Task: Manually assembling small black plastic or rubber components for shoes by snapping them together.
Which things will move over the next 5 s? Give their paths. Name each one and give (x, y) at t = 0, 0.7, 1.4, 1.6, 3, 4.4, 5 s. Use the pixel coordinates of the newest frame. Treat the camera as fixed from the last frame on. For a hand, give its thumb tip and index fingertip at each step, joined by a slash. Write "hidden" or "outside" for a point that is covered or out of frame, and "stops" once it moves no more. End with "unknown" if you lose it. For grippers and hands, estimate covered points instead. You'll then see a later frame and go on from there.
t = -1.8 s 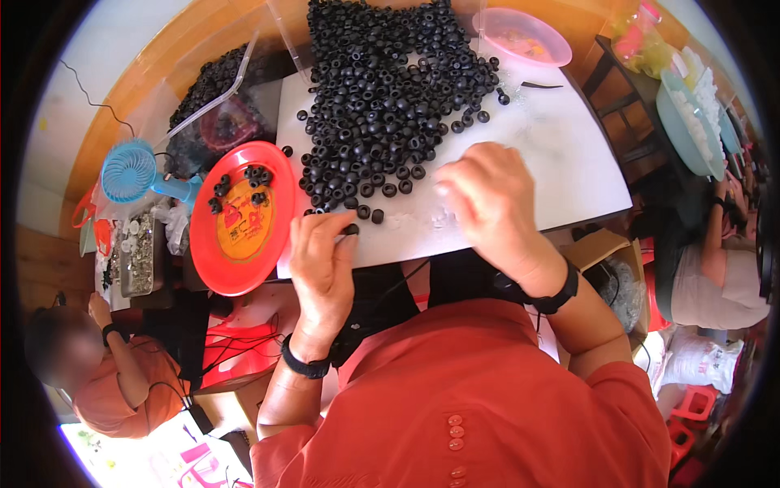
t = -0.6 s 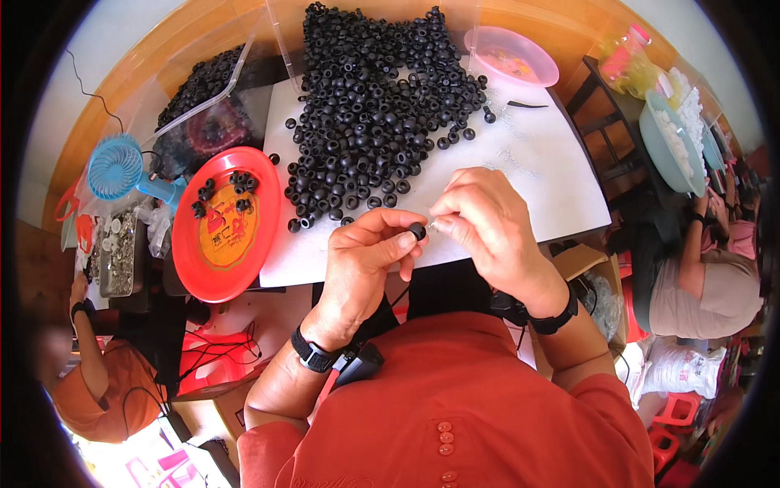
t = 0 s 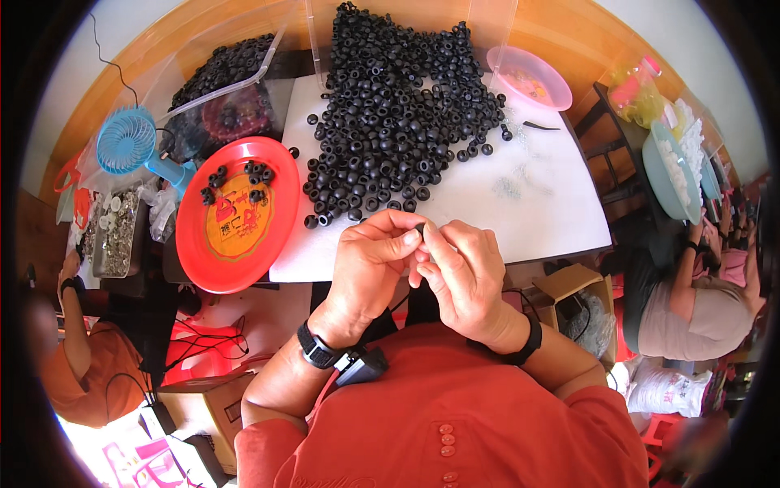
right hand: (431, 257)/(431, 231) (447, 183)/(442, 165) (417, 179)/(409, 156) (447, 172)/(446, 164) (446, 211)/(444, 203) (466, 212)/(463, 206) (467, 208)/(465, 204)

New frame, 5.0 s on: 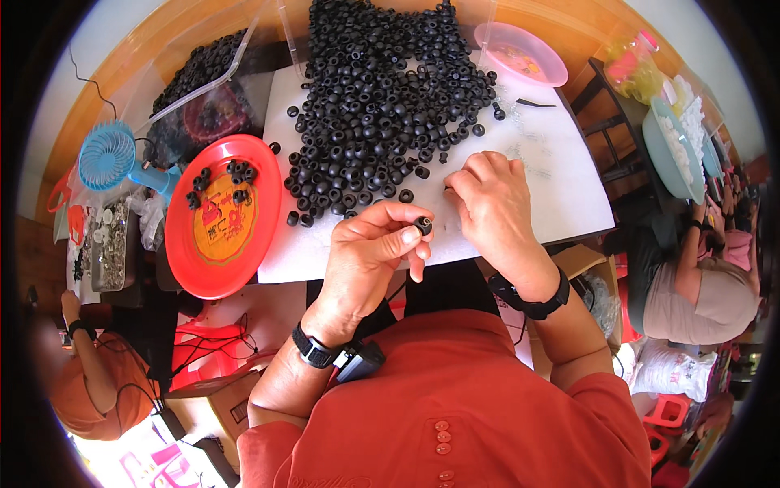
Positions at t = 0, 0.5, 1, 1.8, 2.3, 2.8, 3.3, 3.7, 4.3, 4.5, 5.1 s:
small black plastic plunger: hidden (445, 198) (429, 210) (433, 208) (435, 219) (433, 217) (432, 226) (431, 228) hidden hidden hidden
left hand: (413, 227)/(427, 211) (411, 224)/(425, 212) (415, 223)/(424, 211) (421, 222)/(428, 211) (424, 228)/(430, 220) (422, 230)/(424, 220) (424, 240)/(424, 225) (420, 239)/(423, 224) (418, 230)/(425, 222) (414, 226)/(422, 221) (456, 220)/(458, 234)
right hand: (461, 194)/(458, 190) (451, 201)/(457, 196) (435, 212)/(442, 208) (439, 207)/(445, 203) (446, 219)/(444, 214) (441, 220)/(442, 214) (447, 234)/(452, 228) (447, 232)/(448, 227) (435, 246)/(448, 238) (421, 238)/(435, 230) (465, 218)/(471, 210)

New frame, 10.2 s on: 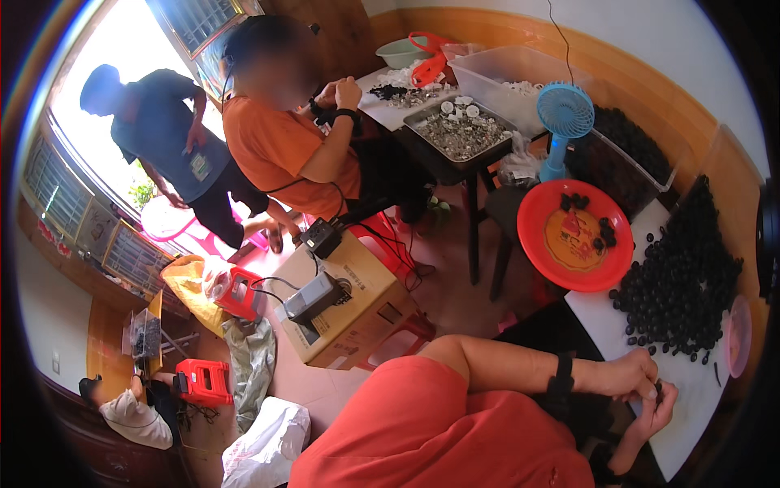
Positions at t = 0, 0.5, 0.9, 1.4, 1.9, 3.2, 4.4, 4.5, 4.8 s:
black round plastic bead: (658, 392) (654, 388) (648, 338) (630, 270) stops
left hand: (650, 393)/(640, 394) (647, 390)/(640, 394) (638, 354)/(635, 354) (606, 293)/(614, 281) (621, 358)/(630, 353) stops
right hand: (654, 390)/(657, 386) (639, 386)/(649, 384) (636, 400)/(649, 395) (641, 390)/(645, 393) (650, 392)/(654, 396) (677, 384)/(679, 373) (661, 366)/(665, 356) (660, 361)/(664, 351) (662, 360)/(666, 354)

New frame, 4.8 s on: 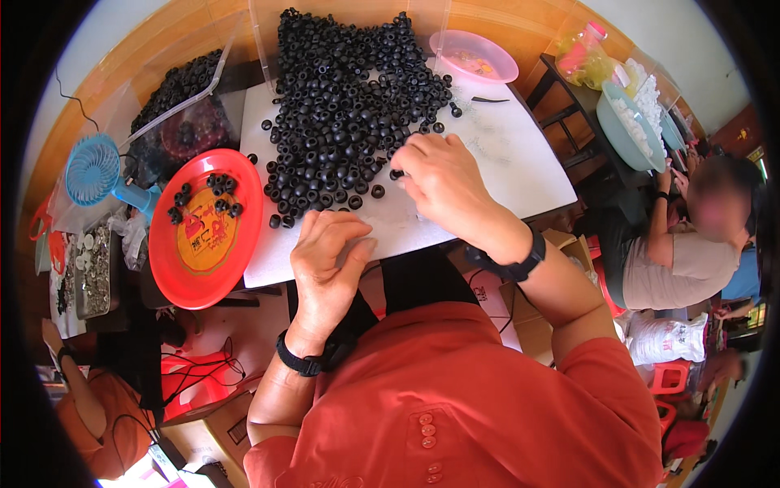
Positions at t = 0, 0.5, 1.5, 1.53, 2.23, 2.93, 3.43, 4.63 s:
black round plastic bead: (396, 174) (395, 230) (367, 237) (360, 240) (378, 232) (385, 225) (383, 225) (381, 192)
left hand: (364, 243)/(363, 229) (385, 238)/(386, 215) (361, 238)/(366, 227) (363, 235)/(369, 224) (373, 240)/(381, 219) (379, 229)/(386, 214) (377, 228)/(385, 215) (381, 197)/(386, 188)
right hand: (408, 175)/(403, 168) (404, 237)/(402, 224) (557, 454)/(490, 471) (567, 432)/(522, 437) (460, 169)/(463, 167) (403, 208)/(407, 198) (394, 214)/(401, 212) (418, 151)/(415, 147)

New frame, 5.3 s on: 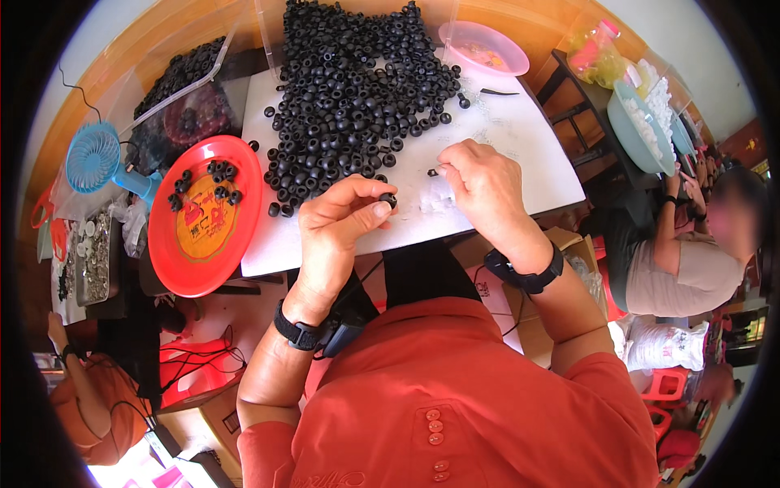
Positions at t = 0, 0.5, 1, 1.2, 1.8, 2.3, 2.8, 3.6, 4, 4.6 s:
black round plastic bead: (388, 201) (389, 201) (406, 221) (395, 198) (398, 206) (394, 206) (400, 210) stops
small black plastic plunger: (433, 172) hidden hidden hidden (421, 170) (412, 185) (405, 197) (408, 206) stops
left hand: (383, 206)/(390, 190) (388, 209)/(394, 191) (402, 229)/(410, 213) (393, 211)/(399, 193) (394, 213)/(400, 196) (384, 209)/(393, 192) (394, 213)/(399, 200) (396, 219)/(399, 205) (402, 223)/(405, 211) (397, 219)/(399, 208)
right hand: (445, 170)/(450, 167) (431, 177)/(433, 170) (427, 171)/(431, 170) (428, 171)/(431, 168) (425, 175)/(428, 170) (416, 186)/(421, 178) (410, 200)/(416, 193) (422, 214)/(420, 204) stops

